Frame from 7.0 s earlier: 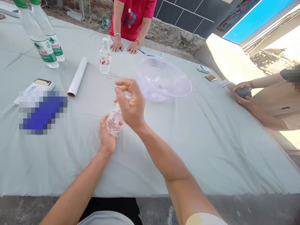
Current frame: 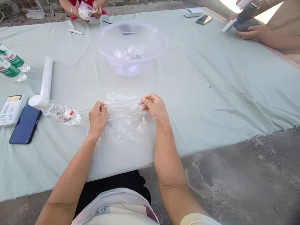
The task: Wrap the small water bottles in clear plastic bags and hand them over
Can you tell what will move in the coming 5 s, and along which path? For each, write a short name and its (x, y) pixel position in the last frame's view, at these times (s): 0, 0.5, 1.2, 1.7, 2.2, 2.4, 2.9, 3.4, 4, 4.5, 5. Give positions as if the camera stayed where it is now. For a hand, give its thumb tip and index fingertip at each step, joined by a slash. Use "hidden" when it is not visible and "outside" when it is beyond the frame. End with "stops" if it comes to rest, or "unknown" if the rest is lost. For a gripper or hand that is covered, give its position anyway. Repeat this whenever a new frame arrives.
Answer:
small water bottle with red label: (57, 111) (57, 111) (57, 111) (59, 112) (102, 110) (106, 124) (111, 123) (111, 123) (111, 123) (111, 124) (99, 131)
clear plastic wrap: (124, 117) (124, 123) (120, 127) (79, 139) (79, 139) (79, 139) (78, 139) (79, 138) (85, 141) (76, 147) (65, 156)
left hand: (105, 106)/(106, 109) (103, 106)/(90, 93) (119, 131)/(113, 116) (113, 146)/(102, 127) (98, 141)/(88, 126) (98, 141)/(88, 125) (76, 136)/(72, 125) (99, 101)/(106, 98) (110, 105)/(115, 104) (101, 102)/(105, 106) (78, 118)/(85, 121)
right hand: (141, 99)/(142, 101) (154, 93)/(154, 91) (133, 106)/(132, 101) (54, 126)/(54, 103) (90, 99)/(97, 109) (98, 122)/(107, 125) (116, 117)/(118, 117) (124, 133)/(126, 135) (125, 138)/(127, 142) (114, 139)/(122, 135) (101, 151)/(103, 147)

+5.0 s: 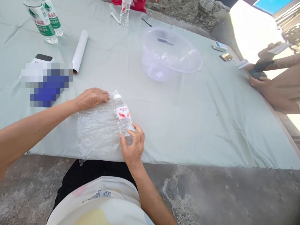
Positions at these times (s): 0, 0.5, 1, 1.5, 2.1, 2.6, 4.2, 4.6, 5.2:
small water bottle with red label: (123, 117) (119, 116) (119, 117) (88, 124) (73, 137) (101, 122) (160, 6) stops
clear plastic wrap: (99, 128) (93, 128) (95, 128) (67, 126) (64, 139) (98, 123) outside stops
clear plastic wrap: hidden hidden hidden hidden hidden hidden hidden (165, 36) (130, 104)
left hand: (104, 98)/(107, 103) (121, 98)/(129, 95) (107, 111)/(115, 107) (62, 108)/(70, 104) (99, 150)/(80, 135) (86, 135)/(86, 117) (133, 110)/(138, 105) (133, 109)/(137, 106) (128, 97)/(126, 100)
right hand: (122, 135)/(126, 132) (110, 122)/(120, 107) (124, 123)/(126, 115) (78, 158)/(81, 139) (51, 112)/(55, 121) (123, 101)/(116, 99) (156, 42)/(161, 41) (167, 32)/(167, 36) (142, 96)/(137, 100)

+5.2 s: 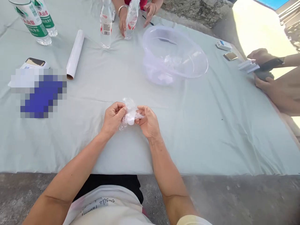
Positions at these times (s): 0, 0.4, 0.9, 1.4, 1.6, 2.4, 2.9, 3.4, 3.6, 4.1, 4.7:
clear plastic wrap: (130, 114) (134, 111) (126, 104) (137, 106) (136, 106) (151, 132) (138, 125) (133, 116) (133, 114) (130, 114) (129, 124)
left hand: (128, 107)/(126, 110) (138, 118)/(136, 112) (131, 107)/(129, 108) (133, 109)/(132, 109) (133, 110)/(131, 107) (142, 119)/(138, 125) (144, 138)/(137, 133) (134, 116)/(137, 115) (131, 112)/(133, 111) (126, 103)/(127, 103) (108, 123)/(108, 120)
right hand: (144, 107)/(138, 109) (139, 113)/(141, 107) (141, 110)/(139, 112) (148, 107)/(147, 110) (163, 102)/(157, 104) (156, 105)/(151, 106) (143, 109)/(146, 106) (134, 116)/(132, 112) (141, 112)/(141, 112) (155, 102)/(146, 105) (140, 113)/(141, 116)

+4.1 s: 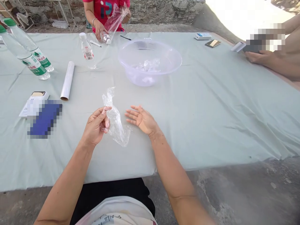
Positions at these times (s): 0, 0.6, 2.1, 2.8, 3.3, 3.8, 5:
small water bottle with red label: (88, 51) (88, 51) (88, 51) (88, 51) (90, 57) (96, 61) (120, 116)
clear plastic wrap: (116, 119) (119, 128) (110, 123) (103, 124) (103, 124) (103, 124) (98, 124)
left hand: (106, 110)/(109, 109) (97, 130)/(100, 128) (96, 120)/(99, 113) (92, 123)/(89, 114) (93, 121)/(89, 114) (93, 121)/(89, 113) (86, 118)/(83, 109)
right hand: (136, 104)/(132, 108) (124, 116)/(128, 118) (130, 117)/(128, 114) (137, 103)/(138, 98) (90, 69)/(96, 56) (92, 68)/(97, 67) (128, 126)/(133, 125)

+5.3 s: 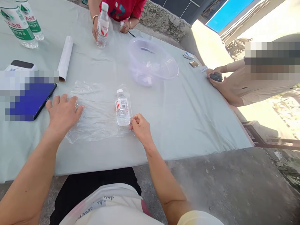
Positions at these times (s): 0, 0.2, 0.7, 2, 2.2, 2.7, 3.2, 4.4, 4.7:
small water bottle with red label: (122, 108) (122, 108) (122, 108) (119, 109) (119, 110) (117, 113) (97, 109) (103, 95) (121, 117)
clear plastic wrap: (98, 112) (108, 110) (135, 111) (132, 114) (132, 114) (127, 112) (96, 107) (106, 94) (122, 118)
left hand: (81, 104)/(78, 100) (104, 85)/(104, 82) (116, 86)/(116, 85) (125, 123)/(125, 114) (122, 125)/(122, 115) (115, 124)/(113, 116) (77, 114)/(73, 107) (102, 102)/(95, 94) (125, 111)/(122, 115)
right hand: (132, 119)/(131, 122) (133, 116)/(131, 120) (130, 118)/(131, 118) (133, 112)/(128, 107) (131, 106)/(133, 95) (129, 100)/(126, 96) (117, 104)/(110, 97) (135, 97)/(132, 93) (141, 99)/(136, 96)

